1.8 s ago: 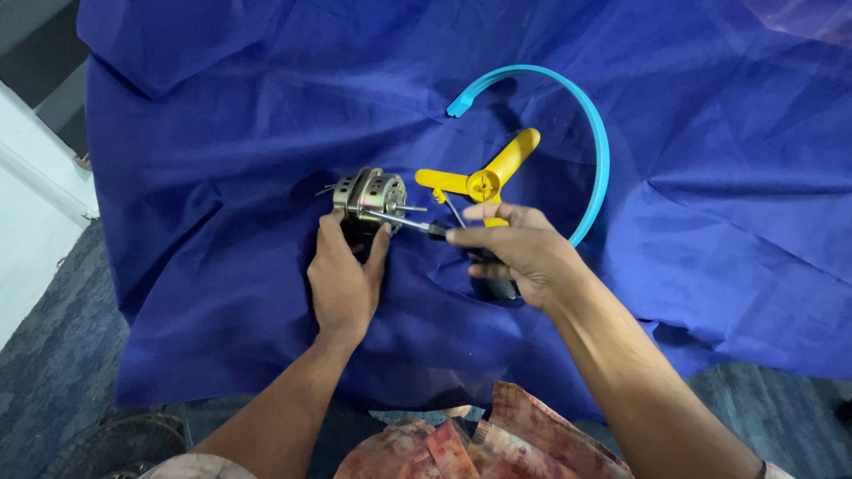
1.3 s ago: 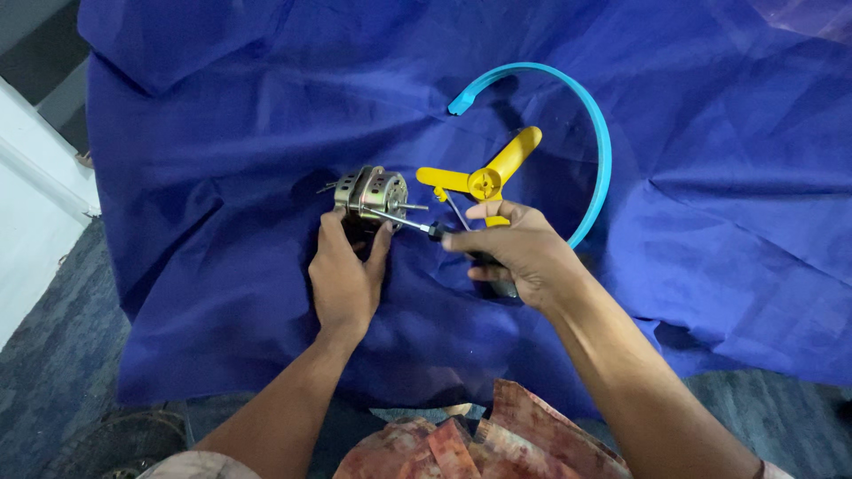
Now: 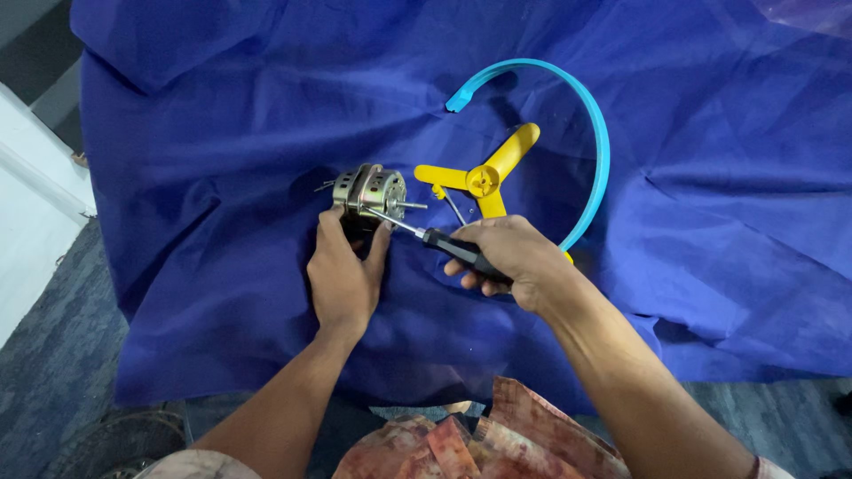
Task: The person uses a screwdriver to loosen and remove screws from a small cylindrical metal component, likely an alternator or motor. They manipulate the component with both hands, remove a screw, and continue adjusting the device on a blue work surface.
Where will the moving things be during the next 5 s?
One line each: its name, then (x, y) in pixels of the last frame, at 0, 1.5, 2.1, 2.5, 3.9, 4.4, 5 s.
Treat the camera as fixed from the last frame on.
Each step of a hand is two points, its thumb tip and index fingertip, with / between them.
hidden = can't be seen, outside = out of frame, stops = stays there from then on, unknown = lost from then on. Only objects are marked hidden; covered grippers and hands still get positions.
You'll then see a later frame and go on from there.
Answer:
black-handled screwdriver: (439, 241) (437, 232) (438, 230) (439, 229) (442, 225) (441, 208) (438, 209)
right hand: (456, 231)/(448, 243) (452, 220)/(458, 225) (450, 225)/(457, 222) (447, 238)/(464, 209) (474, 211)/(466, 209) (467, 188)/(461, 199) (459, 197)/(454, 199)

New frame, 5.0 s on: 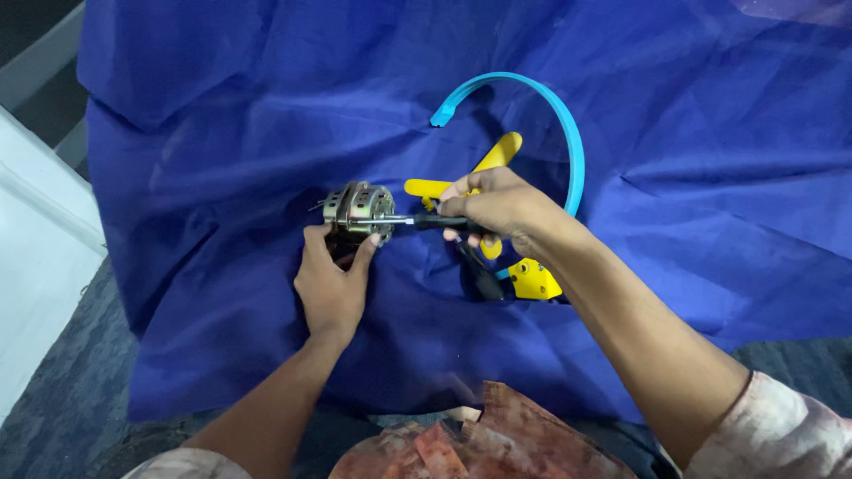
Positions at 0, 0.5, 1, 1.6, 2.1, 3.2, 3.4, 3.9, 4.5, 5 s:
right hand: (445, 209)/(442, 211) (444, 205)/(443, 219) (446, 200)/(445, 216) (434, 211)/(439, 215) (436, 212)/(446, 236) (441, 213)/(440, 224) (436, 223)/(439, 197) (434, 239)/(433, 217) (443, 223)/(452, 237) (441, 206)/(447, 222)

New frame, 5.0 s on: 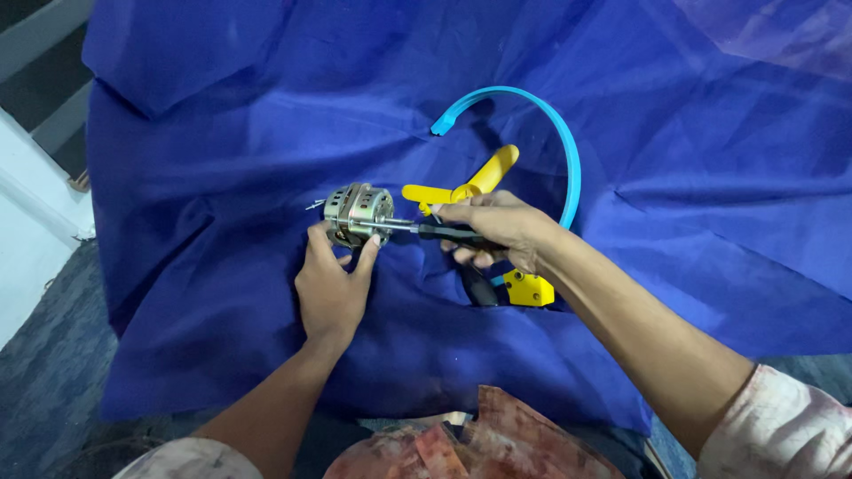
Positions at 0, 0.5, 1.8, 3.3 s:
left hand: (378, 242)/(333, 227) (374, 240)/(332, 225) (369, 233)/(329, 224) (347, 228)/(341, 218)
right hand: (441, 210)/(445, 227) (435, 211)/(442, 230) (428, 243)/(425, 226) (381, 228)/(386, 221)

